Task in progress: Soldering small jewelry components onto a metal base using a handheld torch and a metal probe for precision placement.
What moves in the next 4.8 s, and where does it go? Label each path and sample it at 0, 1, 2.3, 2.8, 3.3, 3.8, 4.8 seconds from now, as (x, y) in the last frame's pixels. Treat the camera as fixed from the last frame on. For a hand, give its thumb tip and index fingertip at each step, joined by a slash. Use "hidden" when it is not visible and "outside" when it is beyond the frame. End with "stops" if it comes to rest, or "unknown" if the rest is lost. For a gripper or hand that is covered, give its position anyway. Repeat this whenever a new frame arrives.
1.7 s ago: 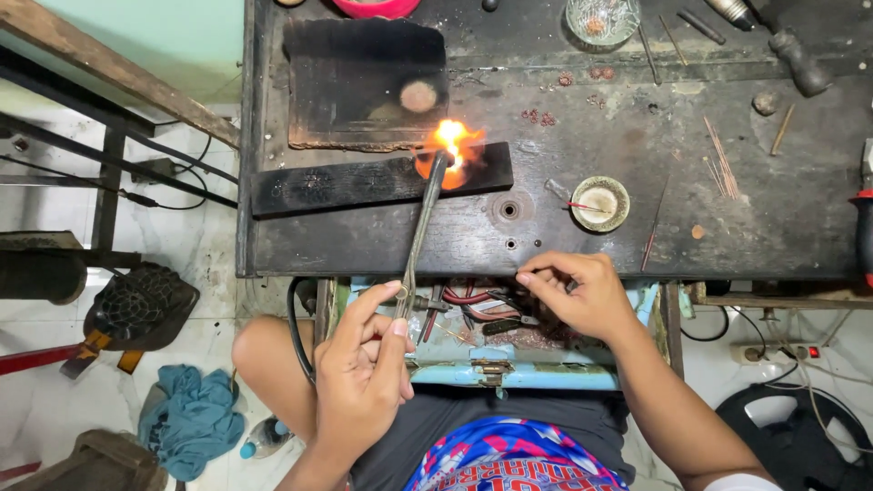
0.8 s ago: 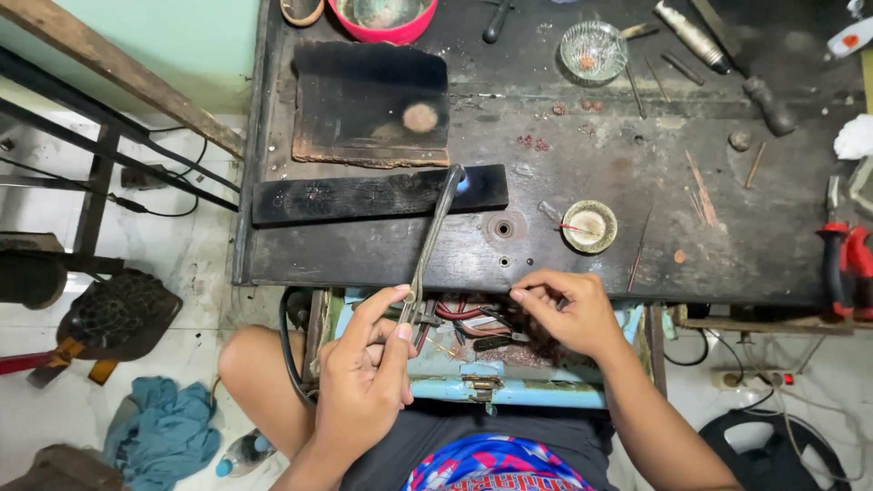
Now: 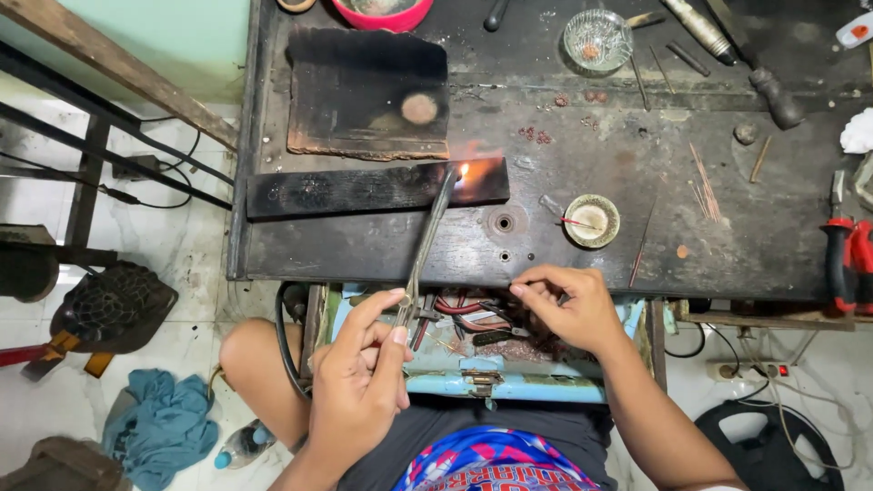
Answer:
metal gas torch: (424, 252) (424, 255) (427, 245) (403, 249) (427, 250) (405, 253) (404, 248)
left hand: (397, 335)/(402, 297) (397, 332)/(404, 291) (399, 319)/(406, 281) (381, 329)/(383, 286) (400, 325)/(407, 286) (378, 329)/(381, 288) (381, 325)/(382, 282)

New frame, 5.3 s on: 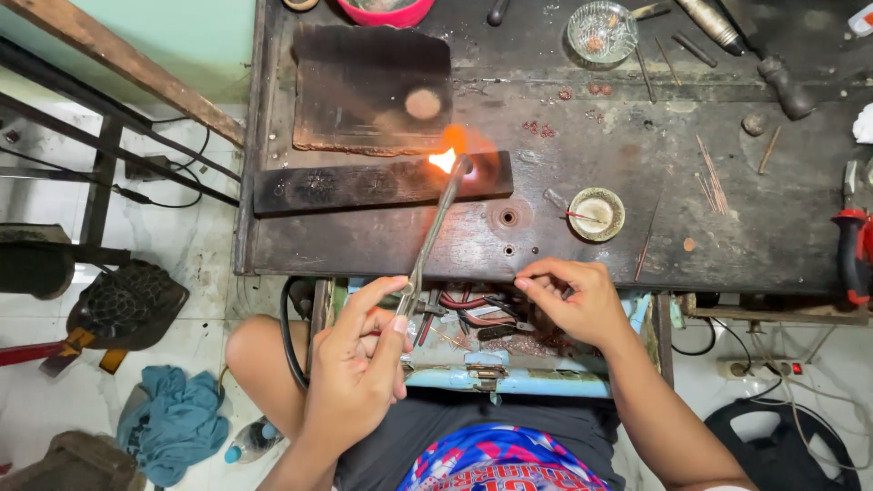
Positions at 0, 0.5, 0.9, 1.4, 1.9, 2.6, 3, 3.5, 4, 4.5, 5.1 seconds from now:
metal gas torch: (427, 245) (408, 239) (425, 246) (409, 247) (412, 238) (409, 241) (414, 238) (412, 240) stops
left hand: (396, 323)/(405, 284) (386, 315)/(387, 273) (393, 326)/(402, 284) (383, 325)/(388, 284) (384, 318)/(387, 276) (381, 324)/(382, 284) (386, 322)/(390, 278) (383, 324)/(387, 281) stops

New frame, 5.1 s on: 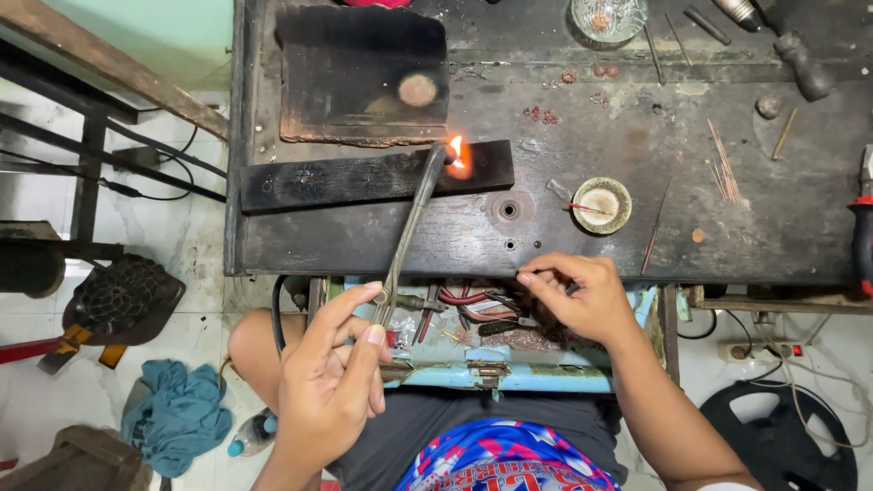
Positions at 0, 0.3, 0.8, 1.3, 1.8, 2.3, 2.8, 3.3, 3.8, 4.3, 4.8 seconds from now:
metal gas torch: (404, 244) (405, 238) (411, 239) (407, 238) (18, 318) (23, 45) (142, 26) (209, 68) hidden hidden hidden
light blue tool drawer: (491, 337) (491, 337) (491, 337) (491, 337) (489, 340) (488, 336) (487, 334) (489, 334) (490, 328) (494, 333) (492, 359)
green-handled tool: hidden hidden hidden (391, 301) (391, 301) (391, 301) (391, 301) (391, 301) (391, 301) (391, 301) (411, 315)
left hand: (376, 334)/(378, 288) (376, 328)/(377, 283) (384, 320)/(387, 277) (380, 313)/(381, 269) outside/(32, 309) (35, 81)/(22, 24) (112, 122)/(114, 131) (164, 136)/(178, 145) (233, 175)/(235, 178) (259, 302)/(251, 305) (411, 370)/(419, 340)
right hand: (525, 279)/(525, 276) (524, 279)/(524, 275) (525, 278)/(526, 276) (523, 282)/(524, 278) (479, 374)/(473, 345) (462, 394)/(455, 370) (462, 393)/(455, 368) (462, 394)/(456, 367) (463, 387)/(454, 363) (470, 392)/(475, 370) (469, 445)/(472, 425)

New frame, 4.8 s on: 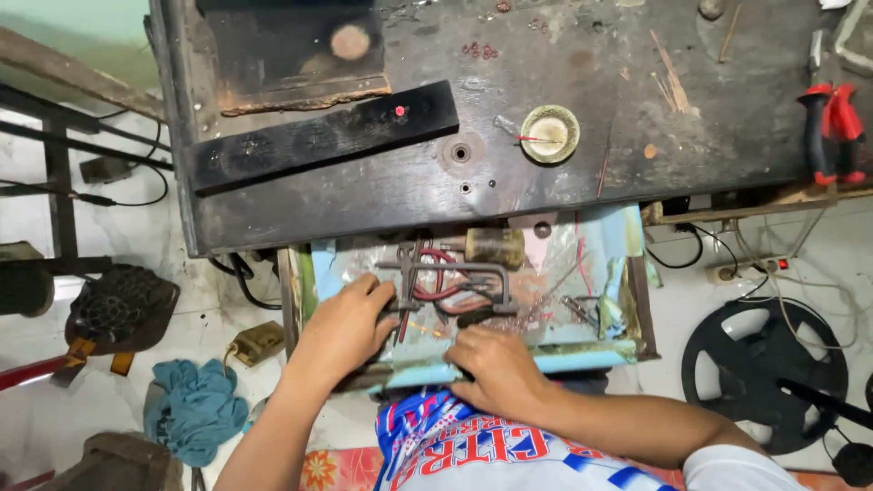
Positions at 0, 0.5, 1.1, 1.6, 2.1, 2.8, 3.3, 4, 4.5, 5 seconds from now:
metal tweezers: hidden hidden hidden (470, 286) (376, 123) (381, 141) (381, 137) (416, 204) (404, 192) (410, 200)
small round jewelry piece: (400, 112) (400, 112) (400, 112) (400, 112) (400, 112) (400, 112) (398, 112) (453, 188) (424, 166) (431, 178)
green-handled tool: (374, 269) (395, 280) (311, 274) stops
left hand: (387, 323)/(392, 295) (392, 297)/(383, 290) (428, 321)/(428, 306) (458, 298)/(468, 286) (372, 150)/(373, 147) (374, 163)/(376, 182) (372, 161)/(376, 180) (396, 227)/(406, 229) (396, 216)/(400, 223) (401, 223)/(404, 231)
right hand: (454, 386)/(456, 367) (456, 333)/(454, 325) (491, 308)/(486, 304) (493, 283)/(482, 276) (519, 227)/(531, 207) (519, 226)/(525, 211) stops

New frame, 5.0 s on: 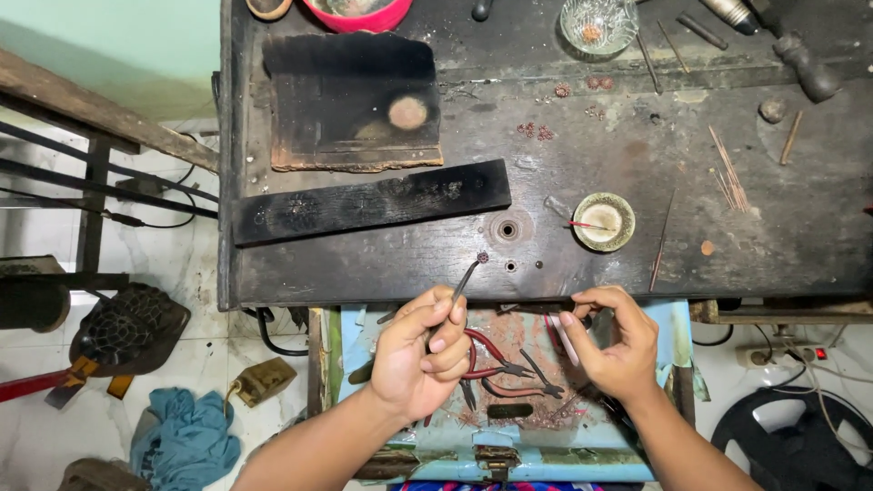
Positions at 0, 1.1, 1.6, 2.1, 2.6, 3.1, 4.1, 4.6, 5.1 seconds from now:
metal tweezers: (462, 284) (491, 326) (508, 343) (511, 347) (503, 336) (498, 320) (488, 311) (447, 233) (394, 144)
small round jewelry piece: (482, 258) (527, 303) (542, 318) (546, 320) (536, 306) (527, 295) (517, 286) (472, 205) (410, 128)
left hand: (450, 307)/(453, 317) (461, 349)/(466, 343) (476, 362)/(477, 349) (471, 365)/(479, 349) (468, 357)/(474, 341) (469, 351)/(471, 330) (466, 331)/(467, 321) (420, 251)/(431, 251) (380, 160)/(380, 158)

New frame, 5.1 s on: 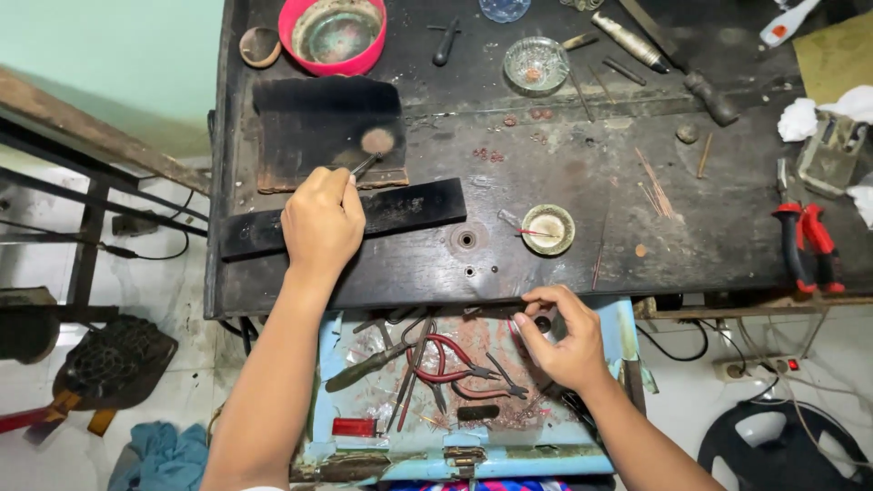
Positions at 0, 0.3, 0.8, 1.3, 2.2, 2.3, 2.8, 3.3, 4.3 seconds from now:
metal tweezers: (362, 168) (364, 166) (364, 169) (367, 178) (236, 244) (237, 243) (240, 240) (242, 246) (249, 245)
long black soldering block: (355, 217) (355, 217) (355, 217) (355, 217) (348, 219) (346, 221) (346, 239) (348, 239) (342, 242)
left hand: (349, 181)/(350, 180) (350, 183)/(352, 181) (354, 186)/(354, 183) (354, 187)/(358, 193) (242, 255)/(236, 255) (242, 252)/(237, 251) (244, 247)/(242, 249) (243, 258)/(245, 254) (250, 255)/(249, 252)
right hand: (518, 314)/(524, 301) (519, 315)/(524, 302) (521, 313)/(527, 300) (521, 312)/(525, 301) (457, 291)/(481, 222) (444, 279)/(479, 208) (437, 315)/(473, 239) (523, 223)/(522, 199) (486, 166)/(483, 164)

